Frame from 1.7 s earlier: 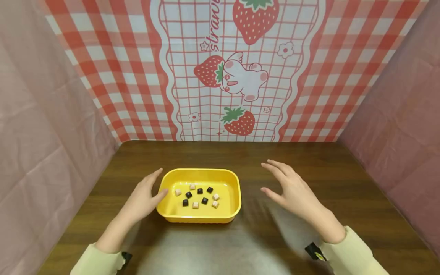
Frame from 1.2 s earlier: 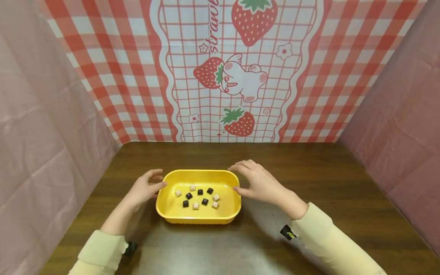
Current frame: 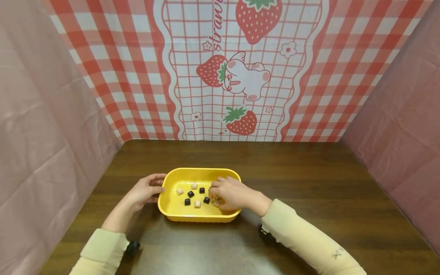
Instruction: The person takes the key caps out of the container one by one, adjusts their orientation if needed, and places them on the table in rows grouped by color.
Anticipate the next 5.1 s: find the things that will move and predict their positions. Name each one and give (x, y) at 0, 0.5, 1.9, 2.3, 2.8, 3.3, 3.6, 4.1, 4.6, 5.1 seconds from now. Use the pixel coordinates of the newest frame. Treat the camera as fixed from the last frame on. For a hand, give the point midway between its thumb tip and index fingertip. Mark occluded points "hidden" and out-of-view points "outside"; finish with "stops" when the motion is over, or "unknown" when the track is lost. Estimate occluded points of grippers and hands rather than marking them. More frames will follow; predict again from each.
pale pink key cap: (217, 203) (216, 203) (238, 180) (249, 173) (257, 174) stops
right hand: (219, 200) (221, 201) (241, 180) (254, 174) (261, 175) (261, 177) (261, 176) (260, 177) (260, 175) (257, 169)

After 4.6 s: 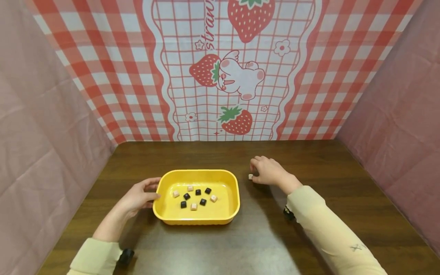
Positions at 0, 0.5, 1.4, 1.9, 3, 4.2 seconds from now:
pale pink key cap: (213, 198) (213, 198) (213, 198) (213, 198) (214, 199) (234, 180)
right hand: (256, 175) (253, 169) (226, 179) (218, 193) (221, 197) (239, 180)

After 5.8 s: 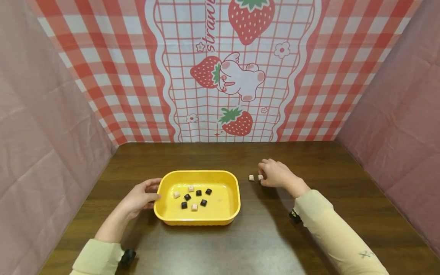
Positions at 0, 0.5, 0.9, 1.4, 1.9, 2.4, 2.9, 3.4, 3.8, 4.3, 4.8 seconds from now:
right hand: (267, 177) (265, 177) (266, 177) (263, 174) (255, 169) (244, 168) (228, 175) (211, 189) (204, 198) (201, 204) (200, 206)

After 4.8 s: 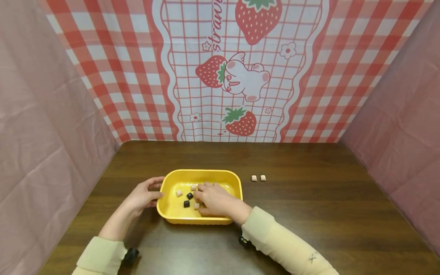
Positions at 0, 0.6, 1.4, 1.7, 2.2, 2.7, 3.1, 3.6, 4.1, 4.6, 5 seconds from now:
pale pink key cap: (197, 206) (200, 206) (215, 194) (225, 188) (245, 180) (263, 177) (269, 177) stops
right hand: (202, 205) (206, 205) (221, 194) (230, 188) (252, 180) (270, 178) (275, 177) stops

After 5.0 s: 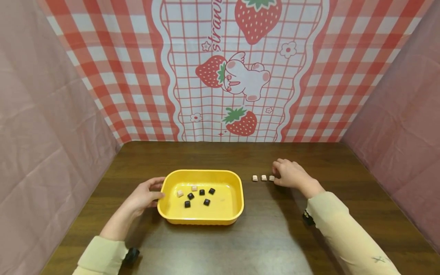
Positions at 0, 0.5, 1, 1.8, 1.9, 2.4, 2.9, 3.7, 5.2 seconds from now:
pale pink key cap: (180, 193) (180, 193) (180, 193) (180, 193) (180, 193) (180, 193) (180, 193) (179, 194) (206, 170)
right hand: (279, 176) (268, 172) (248, 171) (207, 168) (202, 169) (190, 177) (183, 189) (183, 191) (213, 170)

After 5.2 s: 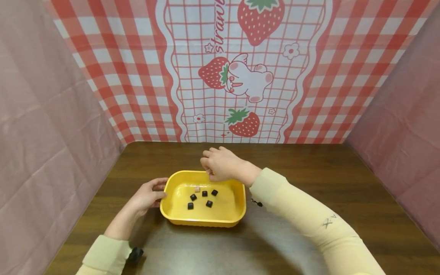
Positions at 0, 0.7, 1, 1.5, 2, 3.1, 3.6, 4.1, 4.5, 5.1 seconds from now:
pale pink key cap: (208, 171) (242, 164) (253, 165) (270, 169) (281, 176) (284, 180) (284, 180) (283, 180) (283, 180) hidden
right hand: (215, 170) (248, 163) (260, 165) (275, 170) (287, 177) (288, 179) (286, 176) (273, 170) (254, 165) (227, 165)

